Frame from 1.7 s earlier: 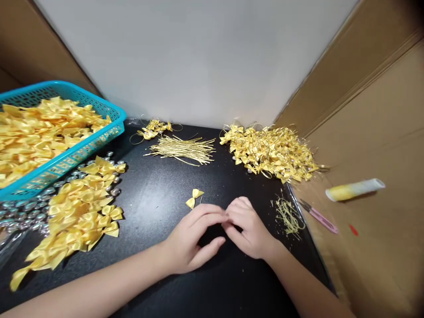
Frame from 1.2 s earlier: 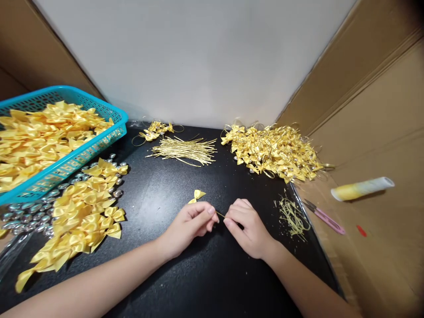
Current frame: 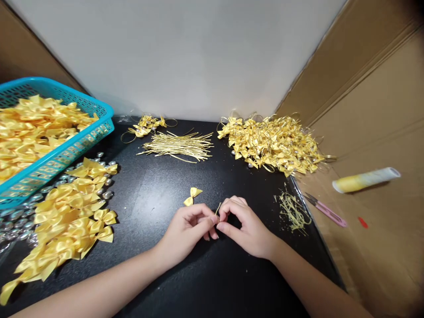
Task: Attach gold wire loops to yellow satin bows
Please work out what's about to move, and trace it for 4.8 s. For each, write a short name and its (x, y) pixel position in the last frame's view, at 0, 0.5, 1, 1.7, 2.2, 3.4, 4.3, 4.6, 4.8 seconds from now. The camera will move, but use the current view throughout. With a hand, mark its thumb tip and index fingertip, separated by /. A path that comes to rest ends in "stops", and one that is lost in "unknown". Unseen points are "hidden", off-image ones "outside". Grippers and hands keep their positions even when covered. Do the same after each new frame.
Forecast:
thin gold wire: (218, 209) (218, 221) (217, 221) (224, 209) (218, 209) (227, 216) (221, 218) (221, 218) (217, 220)
left hand: (219, 218)/(216, 228) (210, 225)/(204, 236) (210, 227)/(205, 238) (216, 212)/(217, 220) (217, 210)/(218, 220) (223, 223)/(225, 211) (215, 222)/(215, 230) (214, 224)/(212, 233) (217, 227)/(218, 228)
right hand: (217, 224)/(222, 225) (220, 216)/(227, 223) (221, 213)/(224, 218) (231, 205)/(235, 211) (216, 229)/(220, 197) (232, 210)/(232, 212) (230, 218)/(232, 210) stops

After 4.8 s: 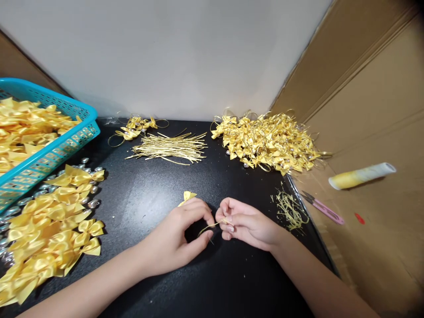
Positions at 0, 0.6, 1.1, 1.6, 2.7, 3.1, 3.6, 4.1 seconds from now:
thin gold wire: (211, 226) (218, 224) (219, 225) (219, 220) (217, 223) (220, 219) (255, 218) (275, 225)
left hand: (211, 233)/(213, 234) (223, 219)/(211, 229) (224, 223)/(216, 233) (217, 218)/(211, 226) (216, 224)/(209, 232) (216, 221)/(206, 230) (256, 223)/(252, 236) (279, 210)/(266, 221)
right hand: (224, 223)/(228, 213) (218, 220)/(223, 218) (216, 222)/(221, 223) (226, 213)/(226, 211) (227, 218)/(226, 224) (234, 211)/(234, 216) (263, 215)/(264, 223) (314, 206)/(317, 199)

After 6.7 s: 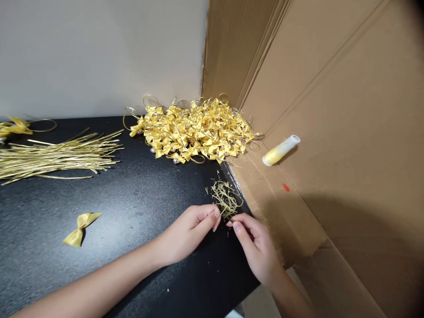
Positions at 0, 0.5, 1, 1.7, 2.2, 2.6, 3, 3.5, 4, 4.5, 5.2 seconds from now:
thin gold wire: (222, 213) (200, 227) (170, 247) hidden outside (120, 287) (120, 253) (121, 227) (110, 241) (109, 241) hidden
yellow satin bow: (80, 228) (80, 228) (80, 228) (80, 228) (80, 228) (84, 229) (88, 229) (88, 233) (85, 240) (82, 245) (85, 245)
pink thread snips: (230, 219) (258, 200) (257, 208) stops
left hand: (221, 212)/(210, 232) (221, 210)/(212, 231) (212, 309)/outside unknown
right hand: (234, 222)/(227, 229) (255, 203)/(253, 199) (175, 276)/(166, 269) (80, 293)/(90, 284) (83, 255)/(87, 255) (149, 217)/(172, 246) (122, 229)/(123, 248) (125, 230)/(128, 235) (120, 240)/(112, 247) (117, 239)/(113, 249) (116, 241)/(113, 251)

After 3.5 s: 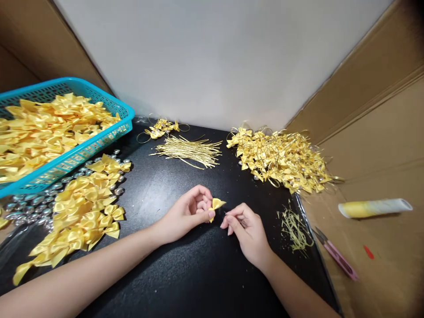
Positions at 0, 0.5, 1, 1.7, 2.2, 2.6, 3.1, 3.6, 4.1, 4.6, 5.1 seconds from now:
thin gold wire: (225, 212) (220, 219) (219, 219) hidden hidden hidden (238, 224) hidden hidden hidden (239, 231)
yellow satin bow: (213, 208) (214, 212) (216, 215) (215, 215) (215, 215) (215, 217) (217, 215) (220, 220) stops
left hand: (216, 213)/(210, 203) (213, 217)/(219, 205) (214, 220)/(222, 206) (213, 221)/(220, 206) (213, 221)/(219, 206) (214, 224)/(222, 209) (219, 221)/(224, 205) (221, 227)/(231, 214) (221, 224)/(231, 210) (221, 227)/(233, 215) (220, 226)/(232, 210)
right hand: (228, 216)/(228, 220) (225, 222)/(223, 224) (224, 220)/(221, 226) (223, 221)/(221, 227) (223, 221)/(222, 228) (222, 221)/(221, 229) (227, 217)/(226, 214) (228, 217)/(224, 224) (223, 220)/(222, 212) (221, 222)/(221, 223) (233, 219)/(233, 211)

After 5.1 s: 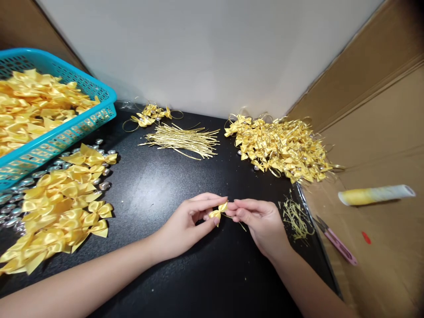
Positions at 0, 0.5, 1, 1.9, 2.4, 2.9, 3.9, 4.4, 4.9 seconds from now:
thin gold wire: (240, 224) (257, 208) (238, 213) (218, 210) (214, 207) (219, 211) (216, 210) (214, 209) (217, 223)
yellow satin bow: (219, 211) (222, 211) (210, 204) (198, 197) (204, 196) (206, 195) (204, 206) (193, 204) (199, 203)
small silver bead: hidden hidden hidden (112, 158) (197, 205) (213, 215) (201, 203) (195, 197) (205, 205)
left hand: (220, 219)/(232, 202) (221, 218)/(233, 204) (211, 209)/(224, 200) (97, 186)/(104, 185) (203, 213)/(198, 213) (220, 226)/(212, 219) (203, 194)/(207, 196) (202, 210)/(203, 196) (194, 204)/(190, 208)
right hand: (234, 212)/(233, 204) (313, 205)/(318, 202) (275, 213)/(270, 213) (237, 210)/(234, 208) (227, 214)/(221, 217) (222, 225)/(228, 228) (217, 219)/(213, 211) (226, 220)/(221, 220) (244, 250)/(241, 246)

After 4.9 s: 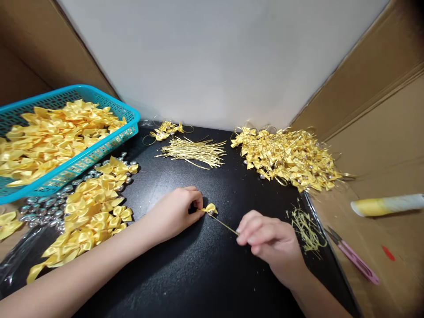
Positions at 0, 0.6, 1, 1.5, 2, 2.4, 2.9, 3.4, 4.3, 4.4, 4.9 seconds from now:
thin gold wire: (225, 225) (226, 227) (228, 222) (228, 221) (239, 215) (241, 215) (241, 217) (237, 221) (229, 228) (237, 215) hidden
yellow satin bow: (208, 209) (224, 211) (226, 215) (226, 215) (225, 216) (225, 215) (225, 215) (225, 215) (224, 219) (226, 212) (224, 211)
small silver bead: (213, 212) (221, 217) (227, 221) (225, 221) (225, 221) (224, 221) (224, 220) (224, 220) (225, 220) (226, 221) (224, 216)
left hand: (203, 210)/(200, 214) (223, 212)/(218, 215) (227, 219)/(220, 219) (225, 218)/(219, 220) (225, 218)/(218, 221) (224, 219)/(216, 222) (226, 217)/(215, 221) (226, 218)/(217, 223) (222, 220)/(219, 228) (220, 216)/(217, 223) (220, 211)/(225, 214)
right hand: (251, 251)/(247, 246) (235, 224)/(236, 241) (228, 226)/(242, 243) (227, 228)/(242, 244) (226, 228)/(242, 244) (225, 226)/(237, 243) (225, 225)/(231, 245) (220, 227)/(227, 232) (230, 217)/(227, 224) (239, 215)/(237, 220) (238, 197)/(239, 197)

